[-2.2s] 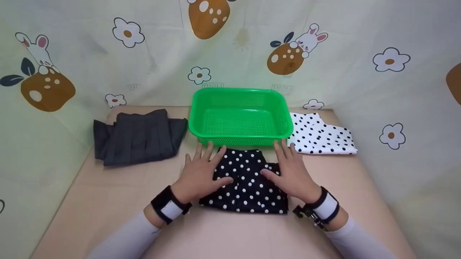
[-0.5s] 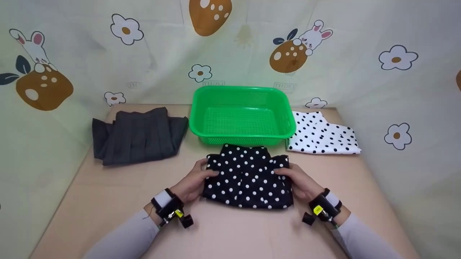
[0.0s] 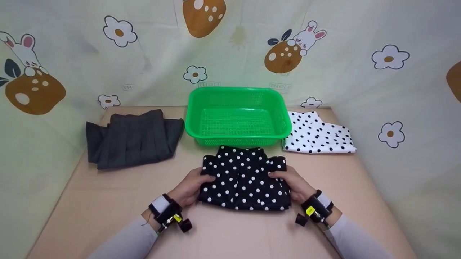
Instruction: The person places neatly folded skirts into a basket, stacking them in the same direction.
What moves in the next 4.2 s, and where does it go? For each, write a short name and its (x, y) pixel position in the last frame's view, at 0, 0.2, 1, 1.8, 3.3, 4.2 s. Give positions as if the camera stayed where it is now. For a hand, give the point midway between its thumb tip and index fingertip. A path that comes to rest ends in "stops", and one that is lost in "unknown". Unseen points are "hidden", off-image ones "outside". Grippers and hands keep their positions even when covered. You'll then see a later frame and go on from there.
black skirt with white polka dots: (244, 180) (244, 180) (247, 181) (242, 124) (237, 121) (237, 121)
left hand: (213, 177) (213, 177) (212, 175) (210, 119) (205, 105) (273, 141)
right hand: (265, 173) (266, 174) (271, 174) (273, 130) (274, 114) (314, 128)

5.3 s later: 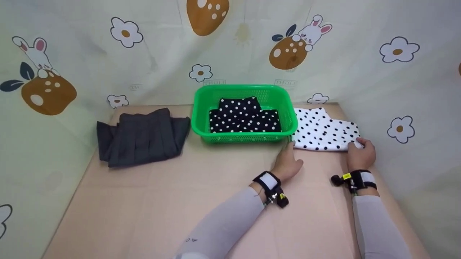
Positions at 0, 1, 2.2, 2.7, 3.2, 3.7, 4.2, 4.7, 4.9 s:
white skirt with black polka dots: (323, 132) (327, 156) (250, 176) (244, 176) stops
left hand: (294, 151) (290, 172) (207, 200) (200, 200) (199, 199) (199, 167) (199, 171) (200, 174) (203, 175)
right hand: (353, 143) (361, 174) (281, 197) (274, 196) (274, 195) (287, 161) (291, 161) (281, 172) (276, 174)

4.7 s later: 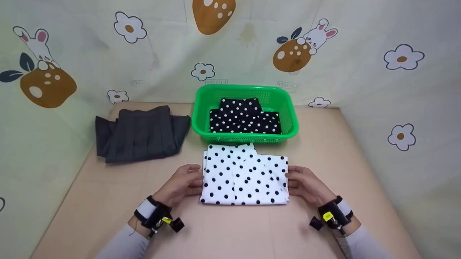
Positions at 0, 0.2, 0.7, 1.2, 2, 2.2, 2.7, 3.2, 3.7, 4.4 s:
white skirt with black polka dots: (243, 177) (245, 177) (245, 179) (245, 178) (247, 172) (249, 171) (251, 164) (250, 132) (249, 107) (247, 110)
left hand: (199, 173) (202, 175) (214, 181) (213, 181) (212, 175) (212, 174) (213, 166) (214, 136) (213, 105) (212, 106)
right hand: (280, 174) (275, 176) (267, 179) (268, 181) (273, 175) (276, 173) (280, 163) (279, 130) (278, 113) (277, 113)

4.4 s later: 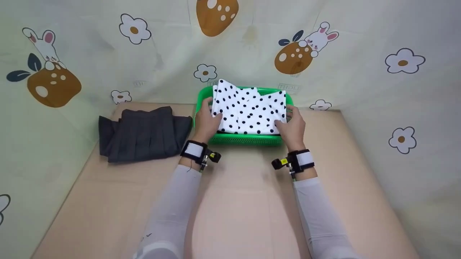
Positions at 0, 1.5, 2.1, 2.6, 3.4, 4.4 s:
white skirt with black polka dots: (249, 112) (242, 120) stops
dark gray pleated skirt: (145, 135) (145, 135) (145, 135) (145, 135) (147, 135) (157, 162)
left hand: (214, 107) (215, 105) (186, 116) (139, 126) (122, 146) (133, 175)
right hand: (279, 115) (263, 116) (209, 129) (174, 146) (181, 148) (186, 170)

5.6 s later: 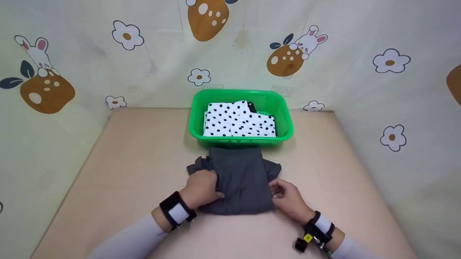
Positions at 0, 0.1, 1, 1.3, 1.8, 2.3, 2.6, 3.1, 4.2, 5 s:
dark gray pleated skirt: (236, 181) (241, 181) (246, 179) (245, 179) (244, 178) (244, 178) (245, 178) (241, 177) (242, 179) (248, 168)
left hand: (216, 192) (220, 191) (218, 186) (201, 176) (191, 176) (195, 180) (207, 183) (220, 179) (220, 183) (222, 168)
right hand: (267, 196) (272, 195) (275, 192) (279, 183) (290, 172) (286, 174) (278, 179) (256, 176) (256, 180) (267, 167)

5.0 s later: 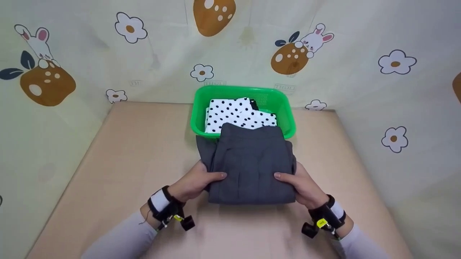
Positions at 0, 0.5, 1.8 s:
dark gray pleated skirt: (250, 165) (251, 138) (245, 112)
left hand: (224, 166) (225, 140) (215, 103)
right hand: (270, 166) (270, 138) (273, 109)

